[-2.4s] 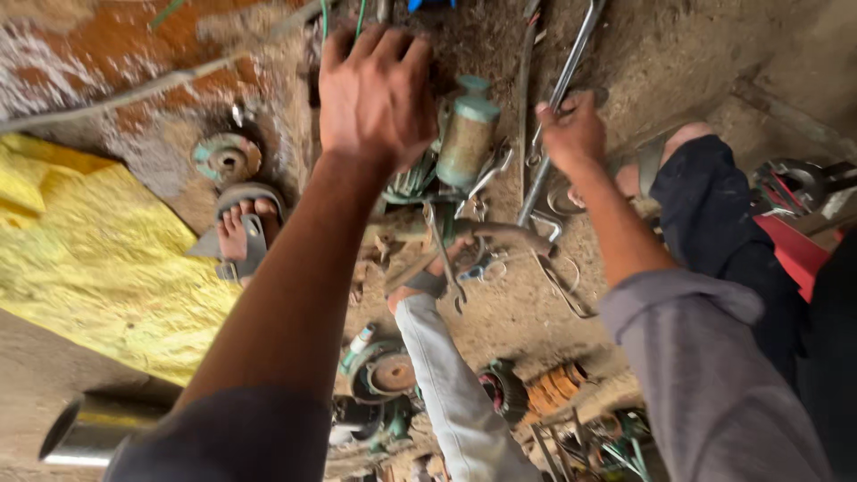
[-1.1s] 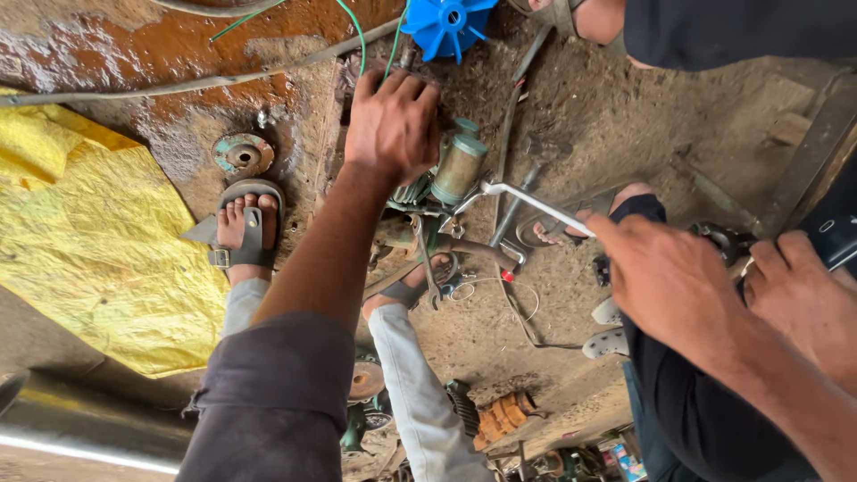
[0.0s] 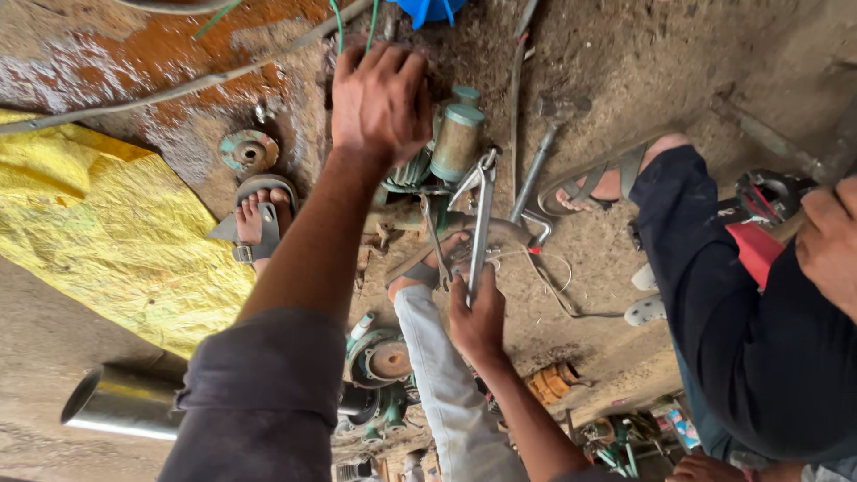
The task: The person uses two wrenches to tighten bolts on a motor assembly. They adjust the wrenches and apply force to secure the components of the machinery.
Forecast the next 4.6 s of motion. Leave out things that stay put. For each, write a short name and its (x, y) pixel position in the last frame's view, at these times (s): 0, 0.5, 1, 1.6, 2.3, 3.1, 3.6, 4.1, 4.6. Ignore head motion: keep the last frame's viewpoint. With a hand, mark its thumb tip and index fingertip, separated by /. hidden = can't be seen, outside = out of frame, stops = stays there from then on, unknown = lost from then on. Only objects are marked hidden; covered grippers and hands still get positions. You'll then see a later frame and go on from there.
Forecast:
long ring spanner: (481, 230) (471, 229) (458, 226) (468, 214) (469, 215) (465, 212) (467, 215) (463, 202) (462, 210)
left hand: (422, 82)/(418, 68) (418, 83)/(416, 68) (422, 90)/(417, 75) (418, 96)/(417, 70) (420, 102)/(415, 72) (416, 89)/(409, 62) (419, 87)/(409, 67) (421, 89)/(413, 63) (445, 207)/(439, 190)
right hand: (457, 282)/(466, 272) (440, 264)/(450, 257) (429, 264)/(442, 246) (429, 259)/(439, 242) (428, 251)/(440, 231) (428, 247)/(442, 227) (425, 247)/(442, 225) (424, 245)/(436, 232) (439, 246)/(436, 249)

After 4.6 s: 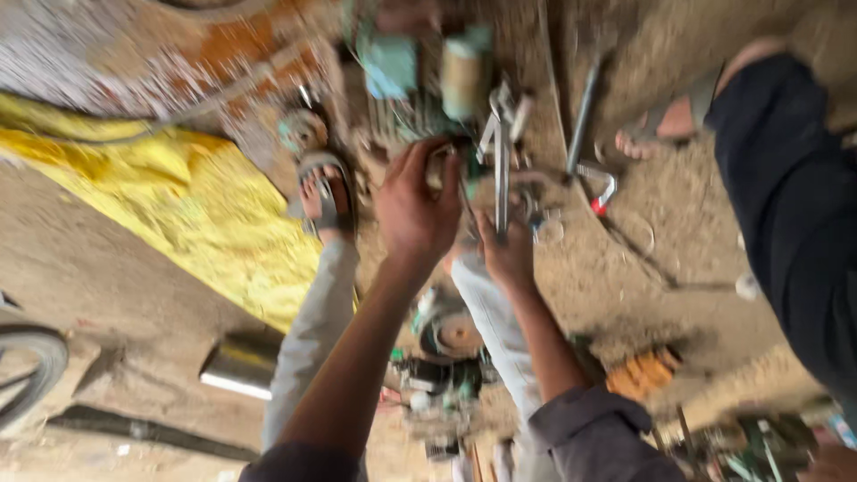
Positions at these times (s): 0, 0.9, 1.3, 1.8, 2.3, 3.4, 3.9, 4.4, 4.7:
long ring spanner: (502, 181) (507, 202) (542, 172) (508, 206) (503, 209) (522, 207) (530, 201) stops
shiny open-end wrench: (489, 130) (488, 164) (486, 150) (476, 164) (470, 171) hidden hidden hidden hidden
left hand: (450, 158)/(443, 144) (480, 84)/(487, 94) (483, 101)/(485, 89) (466, 132)/(468, 105) (473, 110)/(466, 98) (501, 105)/(515, 65) unknown
right hand: (480, 219)/(480, 224) (508, 239)/(496, 252) (513, 231)/(497, 235) (487, 241)/(486, 229) (479, 244)/(497, 224) (505, 242)/(490, 247) (510, 239)/(493, 242) stops

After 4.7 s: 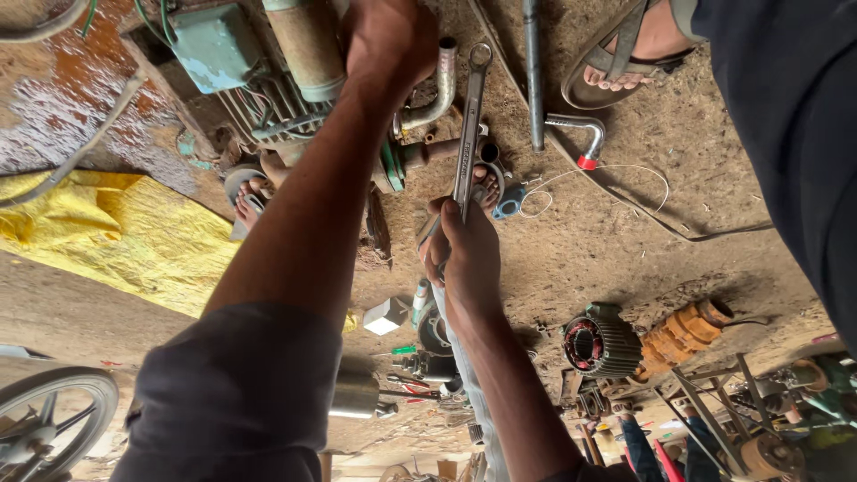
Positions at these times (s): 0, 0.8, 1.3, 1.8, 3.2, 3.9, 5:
long ring spanner: (469, 141) (467, 135) (471, 133) (467, 128) (456, 125) (464, 123) (465, 118)
shiny open-end wrench: hidden hidden hidden (377, 7) (363, 46) (378, 22) (362, 38)
left hand: (406, 17)/outside (424, 11)/outside (415, 4)/(418, 9) (396, 14)/(413, 48) (383, 102)/(381, 90) (396, 16)/(395, 37) (384, 70)/(365, 78)

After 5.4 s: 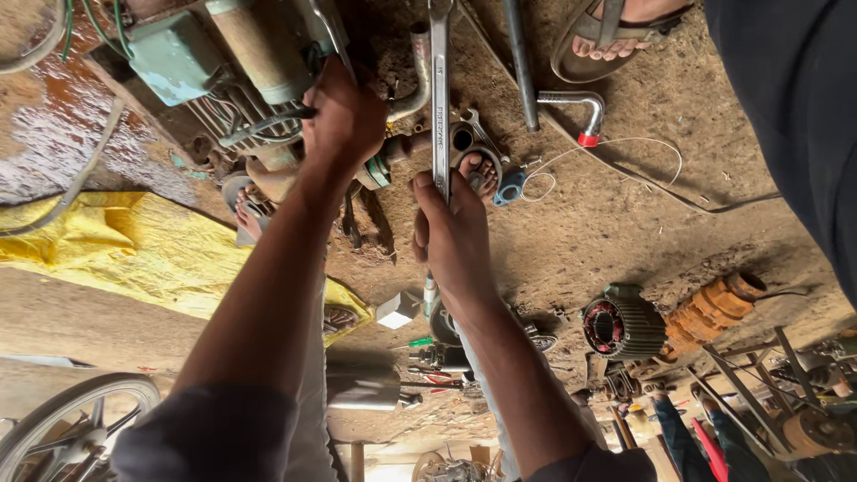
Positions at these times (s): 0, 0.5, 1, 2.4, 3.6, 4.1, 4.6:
long ring spanner: (441, 107) (442, 98) (495, 83) outside hidden hidden (410, 30)
shiny open-end wrench: (336, 40) (371, 28) (408, 16) (391, 21) (370, 38) (353, 53) hidden
left hand: (362, 94)/(358, 85) (391, 20)/(394, 13) (418, 10)/(437, 27) (401, 63)/(410, 57) (386, 93)/(378, 92) (371, 87)/(353, 86) (353, 169)/(344, 163)
right hand: (420, 180)/(414, 193) (420, 178)/(414, 197) (460, 166)/(449, 171) outside outside unknown

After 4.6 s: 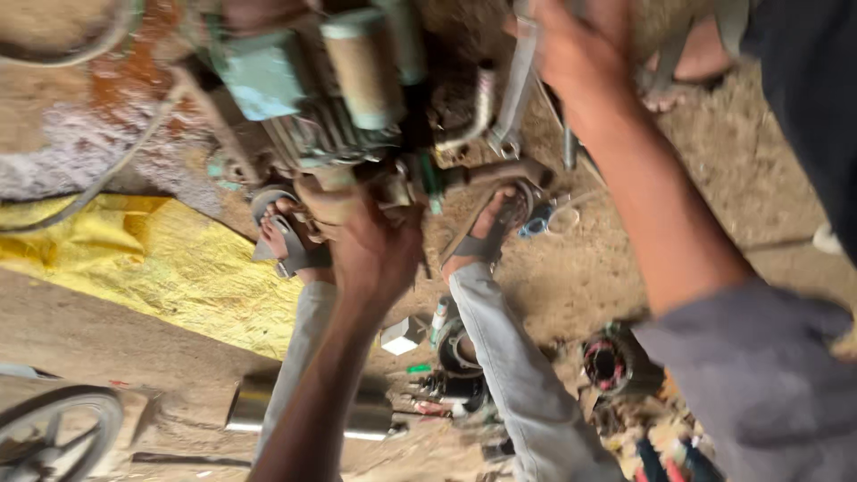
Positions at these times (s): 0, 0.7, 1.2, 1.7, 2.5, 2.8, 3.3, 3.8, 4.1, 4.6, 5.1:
long ring spanner: (517, 74) (498, 15) (494, 22) outside outside outside outside outside outside outside outside
shiny open-end wrench: hidden hidden hidden (461, 101) (442, 97) (430, 101) (422, 105) (433, 128) (433, 75) (456, 58) outside
dark open-end wrench: (423, 257) (372, 170) hidden hidden hidden hidden hidden hidden hidden hidden hidden
left hand: (418, 190)/(404, 182) (395, 192)/(397, 176) (360, 155)/(391, 158) (358, 159)/(389, 171) (359, 140)/(387, 167) (362, 138)/(391, 164) (357, 133)/(379, 167) (362, 133)/(390, 156) (362, 133)/(391, 156) (362, 132)/(388, 153) (356, 133)/(384, 150)
right hand: outside (529, 53)/(543, 68) (523, 46)/(536, 70) outside/(468, 23) outside/(434, 27) outside/(424, 14) outside/(422, 17) outside/(441, 7) (441, 3)/(438, 15) (469, 26)/outside (435, 14)/outside

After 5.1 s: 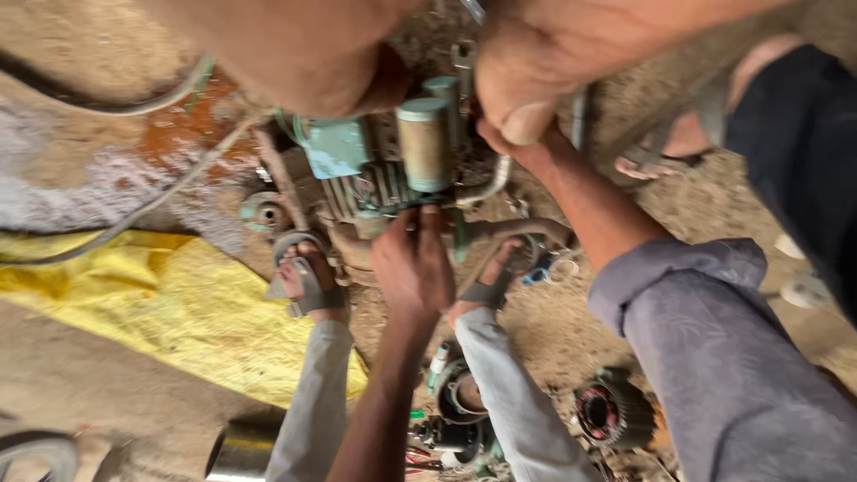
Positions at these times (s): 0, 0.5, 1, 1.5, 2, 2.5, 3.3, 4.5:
long ring spanner: (474, 11) (516, 33) stops
shiny open-end wrench: (463, 67) (477, 90) (512, 132) (484, 143) (472, 176) (473, 151) (469, 151) (476, 147)
dark open-end wrench: hidden hidden hidden hidden hidden hidden (425, 240) (454, 257)
left hand: (430, 202)/(445, 216) (431, 204)/(453, 210) (427, 204)/(449, 216) (429, 199)/(441, 207) (432, 203)/(443, 210) (436, 201)/(450, 218) (452, 216)/(447, 198) (468, 245)/(442, 198)
right hand: (474, 104)/(480, 85) (480, 99)/(483, 105) (495, 144)/(491, 146) (470, 163)/(483, 133) (466, 179)/(476, 158) (468, 177)/(475, 146) (467, 173)/(477, 144) (466, 179)/(473, 153)

